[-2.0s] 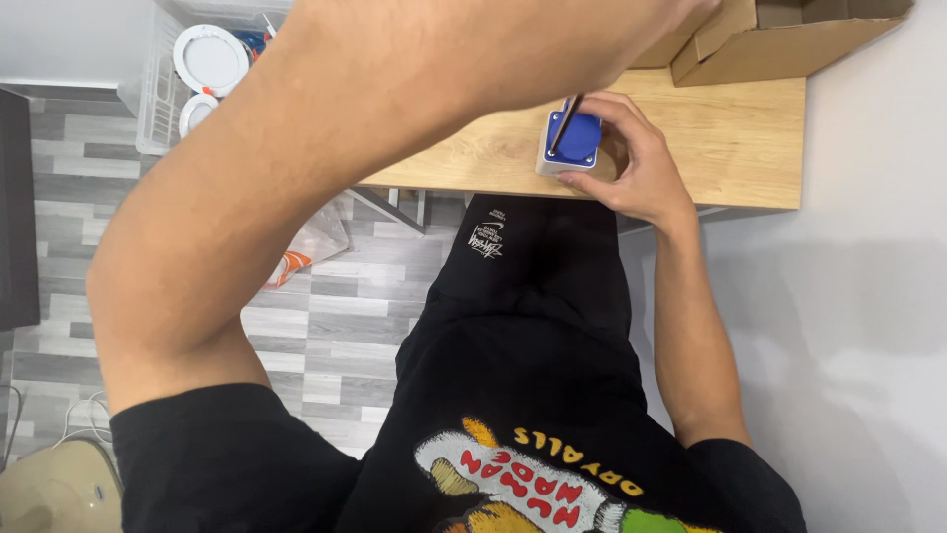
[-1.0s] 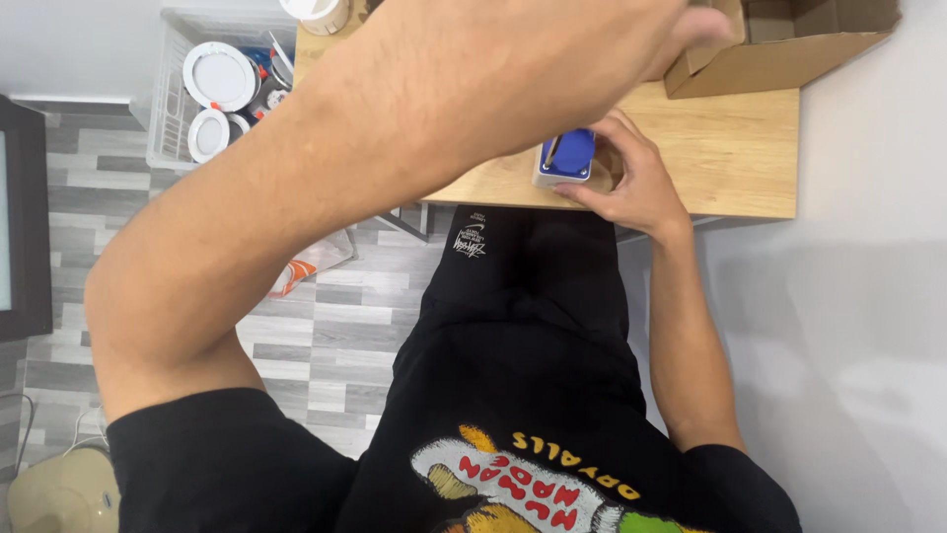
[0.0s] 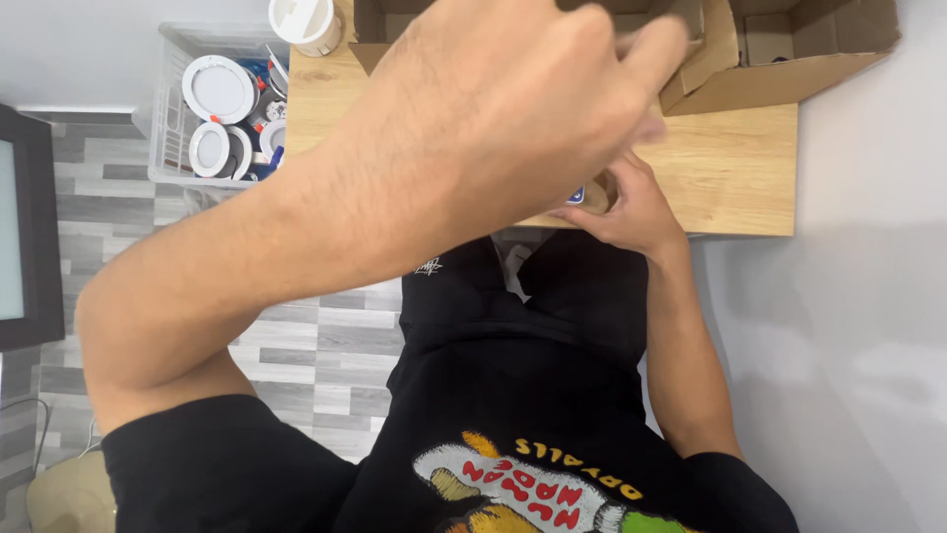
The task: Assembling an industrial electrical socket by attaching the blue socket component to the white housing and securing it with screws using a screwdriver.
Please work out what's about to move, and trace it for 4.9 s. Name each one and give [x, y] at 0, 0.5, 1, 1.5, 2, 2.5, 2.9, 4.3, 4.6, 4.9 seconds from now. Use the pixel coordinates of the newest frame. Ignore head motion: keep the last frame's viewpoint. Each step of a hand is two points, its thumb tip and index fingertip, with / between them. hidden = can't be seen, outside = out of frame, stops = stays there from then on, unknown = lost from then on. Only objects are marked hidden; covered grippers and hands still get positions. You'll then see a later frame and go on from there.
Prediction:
blue and white industrial socket: [574, 197] hidden hidden hidden hidden [569, 200] hidden hidden [548, 179] [551, 172]
orange-handled screwdriver: hidden hidden hidden hidden hidden hidden [563, 128] [653, 62] [472, 141] [675, 100]
left hand: [589, 108]/[600, 89] [592, 142]/[594, 183] [547, 108]/[574, 118] [591, 131]/[598, 182] [614, 150]/[540, 201] [576, 167]/[638, 127] [557, 150]/[600, 120] [658, 96]/[696, 10] [432, 159]/[470, 68] [686, 137]/[739, 49]
right hand: [561, 213]/[587, 191] [575, 212]/[580, 192] [567, 217]/[576, 192] [597, 108]/[588, 82] [593, 147]/[592, 143] [560, 210]/[571, 154] [571, 218]/[584, 155] [582, 214]/[571, 164] [548, 225]/[559, 149] [556, 220]/[561, 165]

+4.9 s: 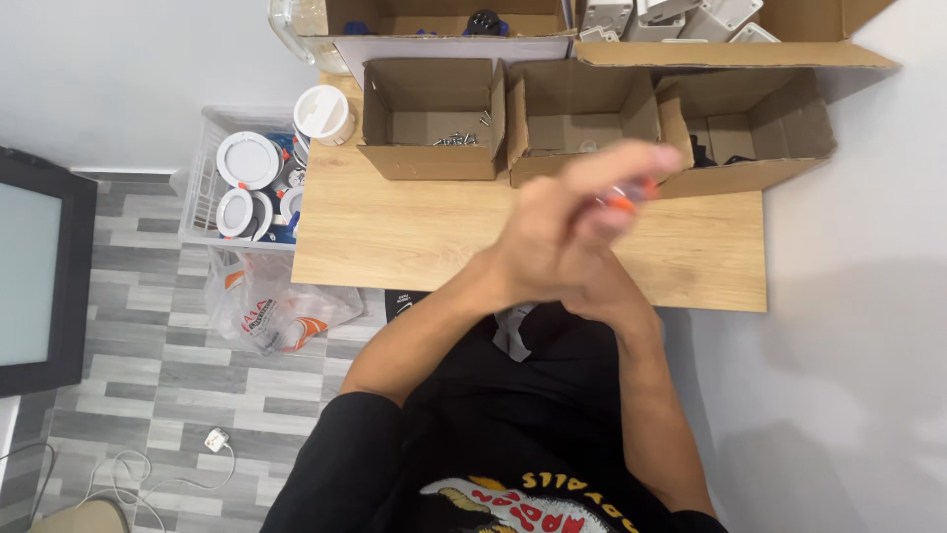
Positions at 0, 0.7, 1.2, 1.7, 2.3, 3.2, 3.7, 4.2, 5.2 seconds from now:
blue and white industrial socket: [536, 242] [541, 230] [538, 246] [554, 244] [567, 274] [533, 319] [531, 348] [531, 350] [509, 358]
orange-handled screwdriver: [623, 197] [603, 304] [360, 171] [409, 209] [498, 245] [504, 236] stops
left hand: [621, 234]/[661, 166] [590, 308]/[640, 261] [296, 169]/[277, 99] [369, 215]/[313, 198] [470, 271]/[464, 248] [521, 350]/[528, 309] [517, 369]/[527, 322] [528, 385]/[528, 330] [521, 391]/[514, 335]
right hand: [545, 283]/[549, 233] [546, 276]/[545, 232] [538, 284]/[546, 221] [546, 285]/[579, 206] [553, 315]/[587, 245] [559, 368]/[566, 287] [539, 386]/[547, 332] [544, 369]/[541, 330] [518, 393]/[526, 340]

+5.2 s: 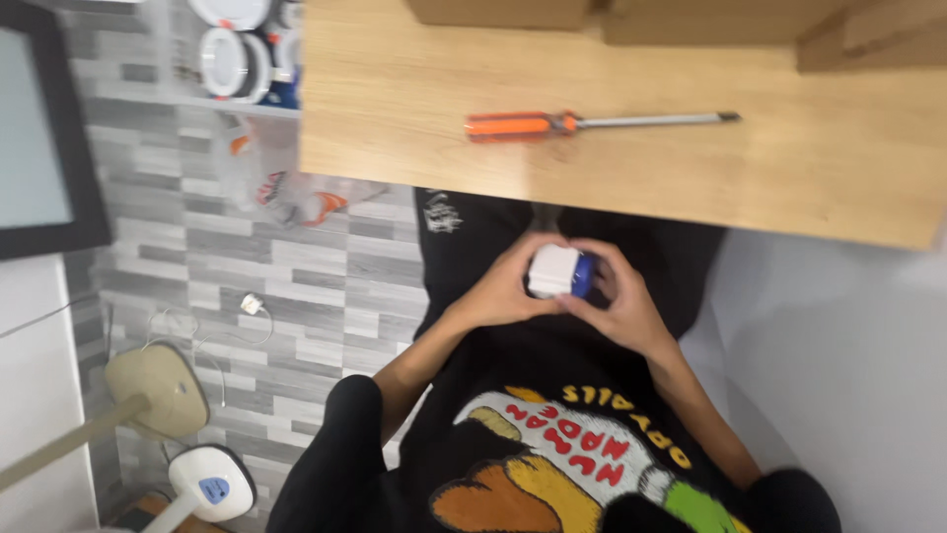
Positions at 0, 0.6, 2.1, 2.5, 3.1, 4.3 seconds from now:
blue and white industrial socket: [559, 272] [311, 174] hidden hidden hidden hidden
left hand: [572, 314]/[570, 249] [348, 180]/[302, 151] outside outside outside outside
right hand: [564, 310]/[580, 250] [594, 262]/[633, 215] [592, 261]/[608, 224] [594, 259]/[604, 228] stops

